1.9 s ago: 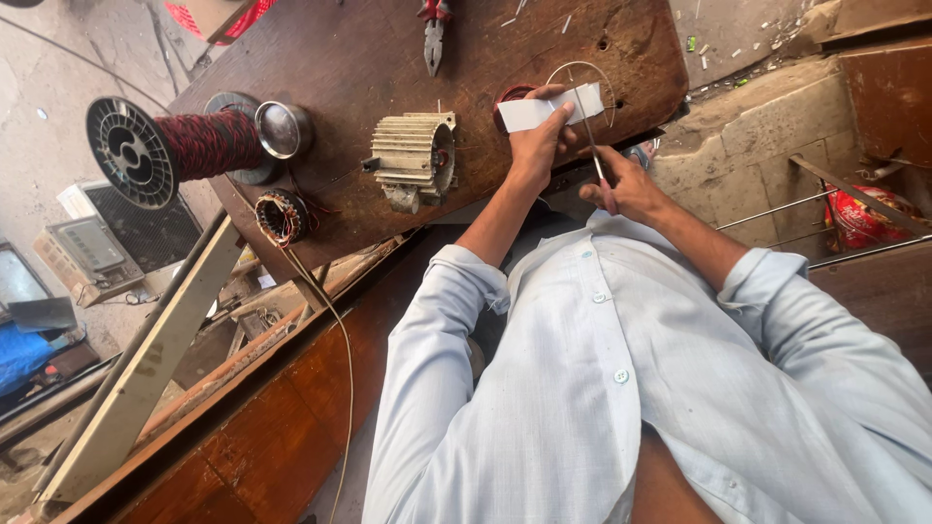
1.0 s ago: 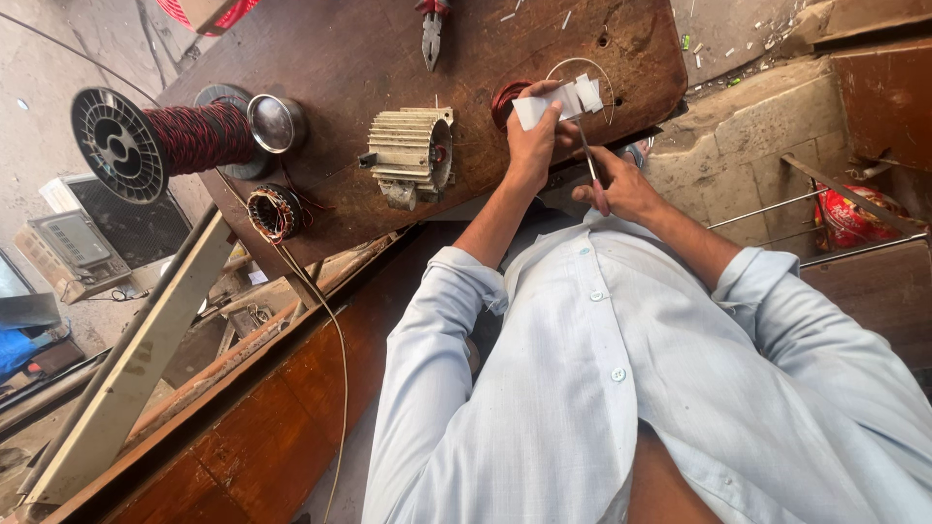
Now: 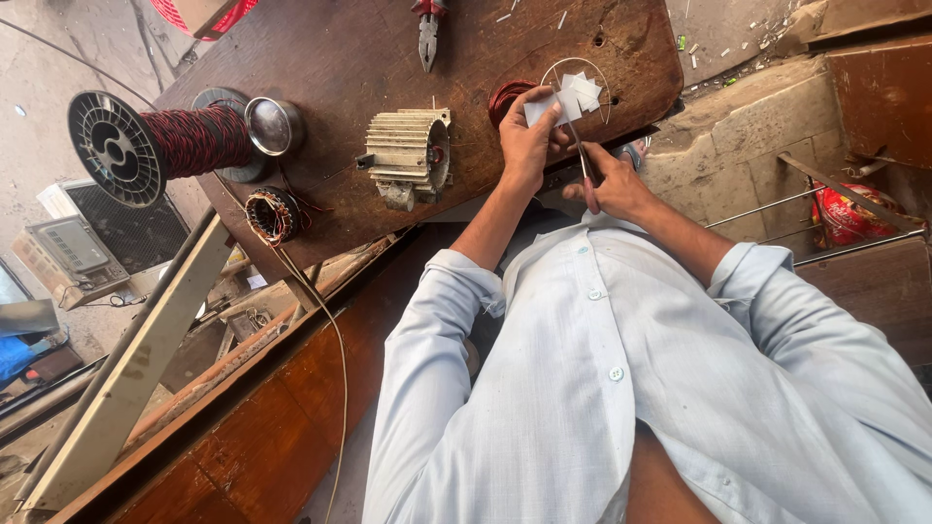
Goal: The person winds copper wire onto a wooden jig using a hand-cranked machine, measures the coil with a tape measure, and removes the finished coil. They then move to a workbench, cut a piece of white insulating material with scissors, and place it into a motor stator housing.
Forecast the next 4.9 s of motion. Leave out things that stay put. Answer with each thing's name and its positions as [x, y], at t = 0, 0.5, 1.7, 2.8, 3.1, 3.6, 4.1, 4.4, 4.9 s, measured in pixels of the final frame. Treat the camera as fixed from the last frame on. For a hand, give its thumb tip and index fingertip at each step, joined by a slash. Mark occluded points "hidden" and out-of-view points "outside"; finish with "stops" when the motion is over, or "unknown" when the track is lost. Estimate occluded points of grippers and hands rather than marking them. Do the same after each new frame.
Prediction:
red-handled scissors: [584, 164] [588, 168] [594, 159] [615, 94] [598, 108] stops
white insulating paper strip: [542, 109] [548, 107] [553, 109] [559, 148] [539, 182] [469, 175] hidden hidden hidden
left hand: [556, 106]/[552, 91] [556, 105]/[555, 85] [558, 107]/[556, 84] [549, 150]/[551, 138] [541, 181]/[541, 167] [396, 203]/[391, 197] [392, 183]/[387, 162] [390, 179]/[394, 174] [378, 194]/[375, 192]
right hand: [561, 198]/[575, 150] [566, 201]/[579, 151] [573, 198]/[581, 160] [612, 147]/[612, 115] [549, 189]/[546, 173] [474, 179]/[471, 170] [457, 166]/[443, 158] [436, 164]/[438, 159] [436, 167]/[441, 164]

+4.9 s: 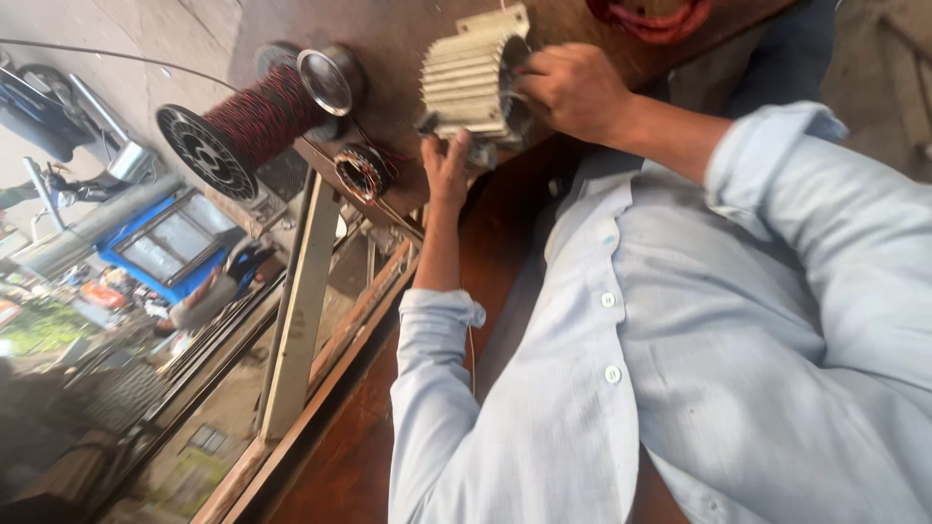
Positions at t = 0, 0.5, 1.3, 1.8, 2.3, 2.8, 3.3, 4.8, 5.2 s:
finned motor stator housing: [475, 84] [455, 90] [464, 80] [498, 54] [500, 53] [497, 55] [503, 41] [496, 52] [496, 55]
left hand: [458, 134]/[454, 128] [424, 159]/[425, 153] [414, 128]/[426, 74] [472, 53]/[470, 29] [482, 63]/[483, 43] [483, 67]/[474, 47] [489, 71]/[482, 52] [481, 71]/[480, 57] [481, 69]/[485, 53]
right hand: [518, 98]/[524, 91] [527, 92]/[506, 84] [496, 92]/[507, 60] [534, 64]/[524, 28] [516, 70]/[513, 61] [508, 80]/[499, 60] [514, 54]/[512, 27] [520, 52]/[517, 31] [530, 55]/[522, 26]

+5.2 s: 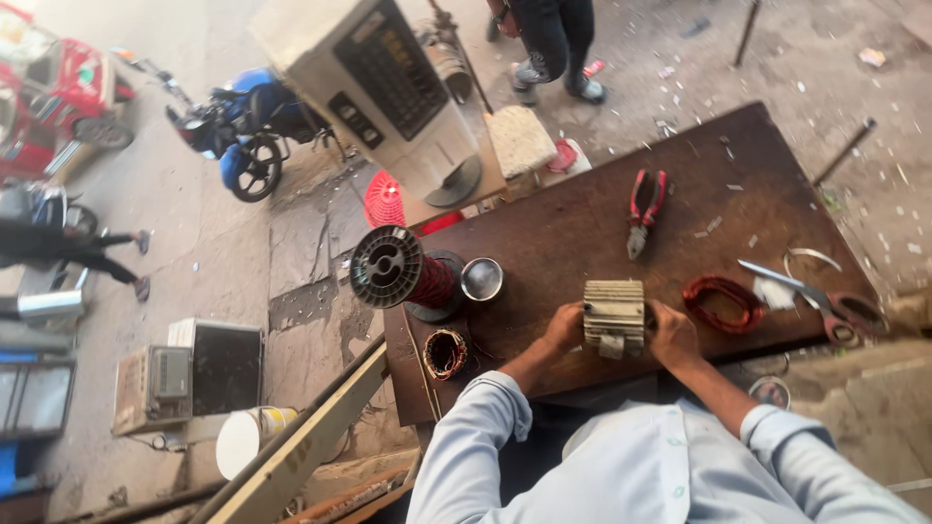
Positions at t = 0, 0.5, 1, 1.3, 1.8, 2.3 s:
finned motor stator housing: [615, 316] [609, 315] [590, 317] stops
left hand: [598, 322]/[607, 312] [592, 306]/[605, 303] [554, 319]/[554, 314] [549, 320]/[550, 321] stops
right hand: [646, 319]/[646, 302] [635, 321]/[645, 303] [640, 337]/[633, 313] [636, 336]/[630, 315] [639, 340]/[631, 320] [641, 334]/[636, 312]

